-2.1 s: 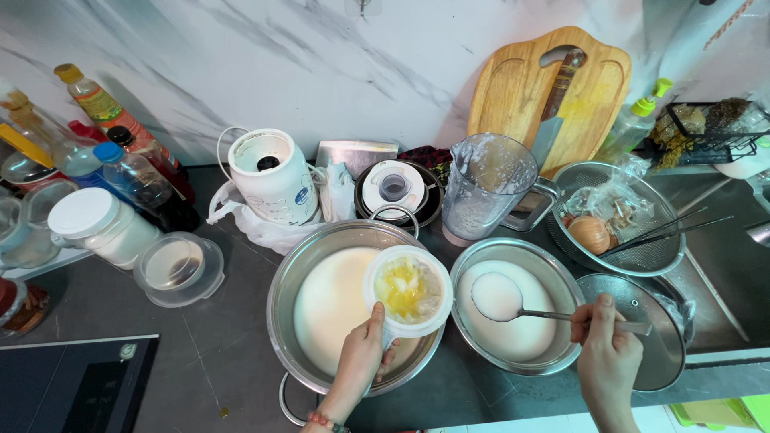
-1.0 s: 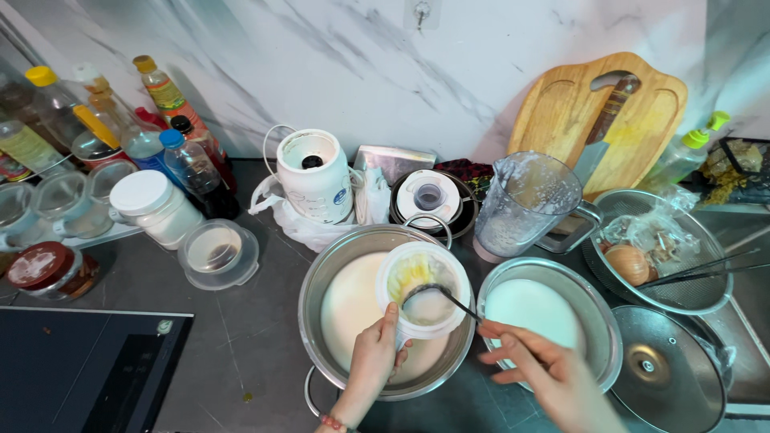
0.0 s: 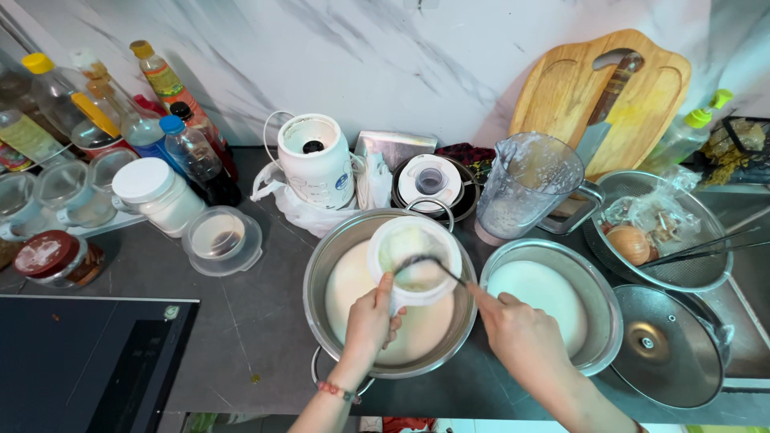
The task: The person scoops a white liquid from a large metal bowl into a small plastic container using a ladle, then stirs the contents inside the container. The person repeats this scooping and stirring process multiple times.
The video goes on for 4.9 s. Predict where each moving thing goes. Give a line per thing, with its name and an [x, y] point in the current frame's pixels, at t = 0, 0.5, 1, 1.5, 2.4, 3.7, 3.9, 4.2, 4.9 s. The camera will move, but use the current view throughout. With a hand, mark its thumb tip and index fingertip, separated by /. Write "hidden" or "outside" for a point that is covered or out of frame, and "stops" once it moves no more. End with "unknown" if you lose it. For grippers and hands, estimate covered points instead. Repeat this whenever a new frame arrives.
white plastic strainer: [414, 261] [402, 267] [384, 253] [388, 253] [388, 248] [401, 267] [409, 274] stops
metal ladle: [445, 269] [434, 269] [424, 267] [429, 270] [429, 263] [443, 286] [447, 292] [438, 280] [417, 288]
left hand: [388, 274]/[397, 306] [376, 279]/[384, 310] [363, 270]/[376, 298] [367, 271]/[381, 299] [363, 265]/[381, 298] [375, 282]/[389, 317] [378, 291]/[398, 328] [378, 296]/[393, 332] [385, 295]/[398, 322]
right hand: [484, 310]/[473, 284] [463, 294]/[454, 274] [431, 346]/[423, 335] [426, 327]/[427, 332] [462, 341]/[470, 353] [514, 431]/[519, 385] [483, 338]/[481, 307] [462, 323]/[448, 300] [429, 335]/[417, 307]

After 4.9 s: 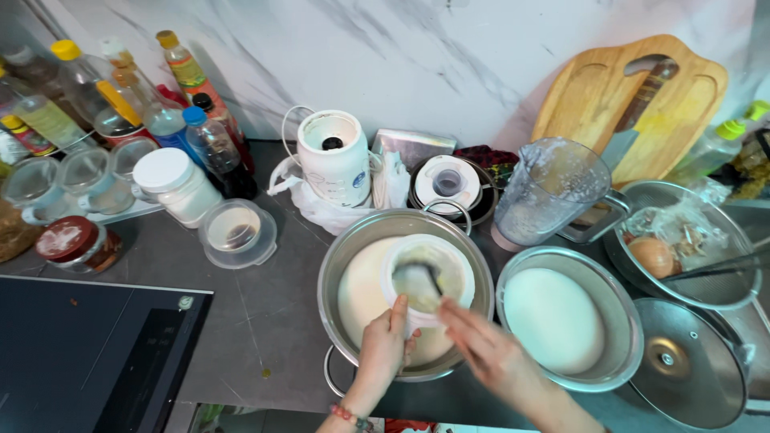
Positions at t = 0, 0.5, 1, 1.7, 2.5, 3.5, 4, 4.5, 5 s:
white plastic strainer: [428, 279] [426, 270] [436, 279] [435, 277] [436, 281] [444, 281] [441, 280] [445, 280] [438, 275]
metal ladle: [438, 291] [458, 292] [445, 298] [448, 303] [457, 280] [467, 276] [472, 314] [475, 272] [468, 309]
left hand: [403, 296]/[414, 323] [403, 285]/[414, 314] [412, 296]/[423, 325] [410, 294]/[422, 328] [412, 296]/[423, 324] [416, 296]/[424, 326] [416, 296]/[428, 313] [418, 293]/[424, 324] [410, 291]/[410, 327]
right hand: [449, 339]/[437, 310] [477, 329]/[464, 313] [460, 328]/[445, 311] [464, 332]/[446, 319] [467, 319]/[456, 301] [482, 333]/[475, 318] [491, 369]/[480, 347] [492, 327]/[484, 312] [489, 371]/[478, 348]

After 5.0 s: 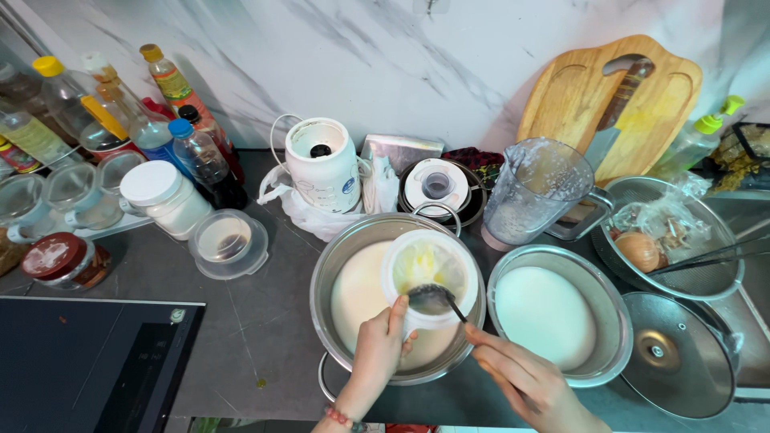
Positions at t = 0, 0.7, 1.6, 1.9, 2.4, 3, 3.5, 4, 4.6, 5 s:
white plastic strainer: [430, 279] [429, 276] [428, 277] [430, 276] [436, 275] [437, 270] [445, 272] [431, 264] [425, 261] [418, 265]
metal ladle: [458, 313] [461, 301] [459, 299] [460, 304] [459, 277] [470, 286] [489, 273] [469, 274] [463, 284] [450, 284]
left hand: [402, 296]/[404, 332] [402, 293]/[408, 327] [402, 292]/[406, 323] [404, 292]/[413, 322] [409, 291]/[416, 321] [410, 291]/[425, 317] [418, 293]/[430, 323] [405, 283]/[418, 316] [398, 284]/[411, 314] [393, 288]/[405, 317]
right hand: [482, 374]/[470, 351] [486, 355]/[472, 338] [480, 353]/[465, 336] [483, 361]/[470, 343] [483, 328]/[466, 313] [521, 276]/[502, 282] [534, 240]/[514, 263] [502, 333]/[488, 309] [491, 341]/[476, 315] [486, 344]/[461, 299]

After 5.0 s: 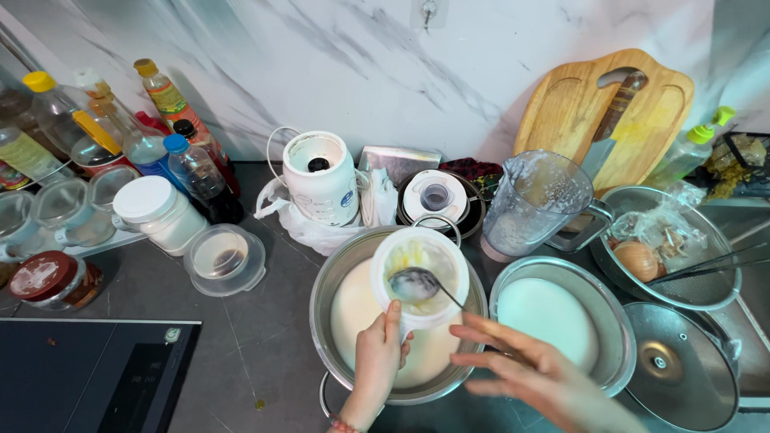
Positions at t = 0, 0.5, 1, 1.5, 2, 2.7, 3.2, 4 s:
white plastic strainer: [419, 278] [437, 288] [418, 283] [406, 277] [419, 280] [422, 281] [431, 273] [453, 267]
metal ladle: [454, 300] [464, 300] [446, 287] [433, 305] [451, 282] [450, 317] [473, 303] [579, 203]
left hand: [394, 302]/[407, 331] [409, 316]/[413, 331] [390, 304]/[403, 321] [376, 293]/[388, 312] [387, 295]/[393, 321] [392, 300]/[405, 320] [403, 287]/[422, 324] [421, 281]/[439, 318]
right hand: [492, 362]/[465, 315] [500, 342]/[465, 329] [473, 338]/[467, 301] [470, 356]/[453, 314] [485, 339]/[472, 298] [483, 335]/[461, 332] [503, 329]/[482, 321] [585, 257]/[591, 220]

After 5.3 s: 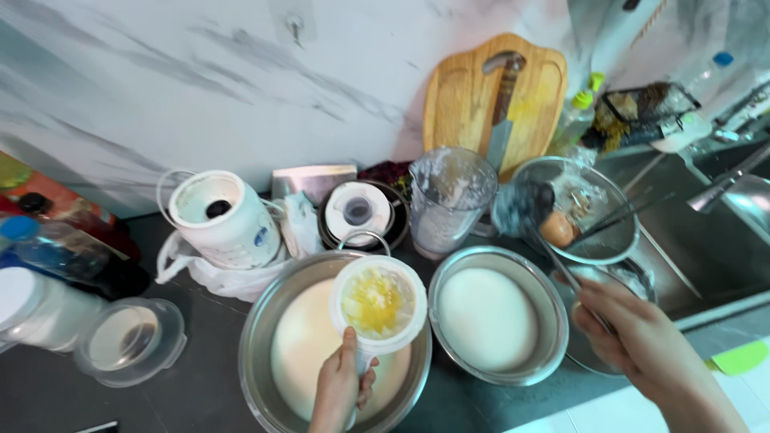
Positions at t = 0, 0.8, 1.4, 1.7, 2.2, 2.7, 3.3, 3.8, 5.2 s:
white plastic strainer: [378, 304] [362, 311] [369, 313] [367, 318] [372, 318] [375, 320] [378, 320] stops
metal ladle: [547, 250] [541, 328] [502, 332] [544, 330] [530, 344] [511, 350] [521, 324] [509, 307] [521, 308]
left hand: [347, 329]/[375, 361] [333, 336]/[361, 369] [340, 338]/[368, 372] [338, 343]/[366, 377] [343, 342]/[369, 377] [346, 346]/[371, 381] [349, 344]/[370, 381] stops
right hand: [581, 291]/[549, 278] [555, 348]/[548, 328] [533, 355]/[518, 342] [565, 343]/[554, 336] [563, 347]/[550, 344] [551, 345]/[527, 351] [576, 308]/[548, 319] [571, 286]/[542, 296] [541, 327]/[530, 318]

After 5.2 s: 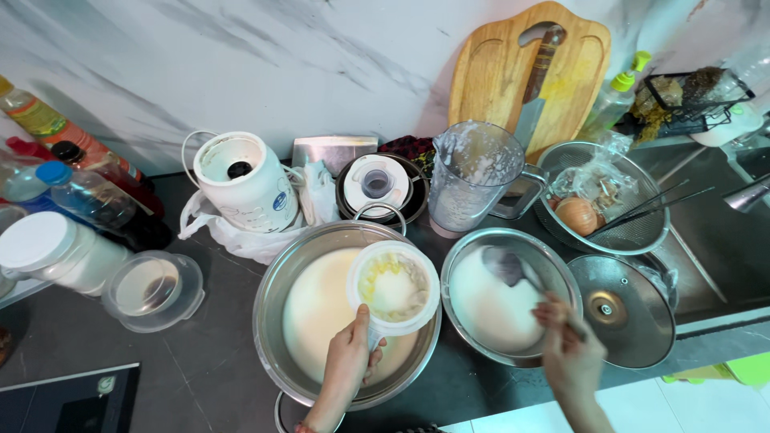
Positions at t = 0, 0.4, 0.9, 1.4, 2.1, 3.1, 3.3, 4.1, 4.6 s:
metal ladle: [535, 287] [521, 330] [542, 312] [500, 279] [434, 269] [492, 267] [550, 287] [537, 331] [541, 307]
left hand: [363, 304]/[382, 343] [366, 306]/[382, 344] [369, 306]/[386, 343] [372, 308]/[388, 348] [346, 295]/[365, 336] [355, 300]/[372, 339] [363, 303]/[380, 343] stops
right hand: [555, 307]/[543, 299] [571, 322]/[546, 329] [599, 299]/[570, 307] [567, 259]/[538, 268] [480, 330]/[463, 306] [560, 273]/[529, 271] [594, 302]/[571, 298] [593, 321]/[564, 326] [603, 291]/[570, 300]

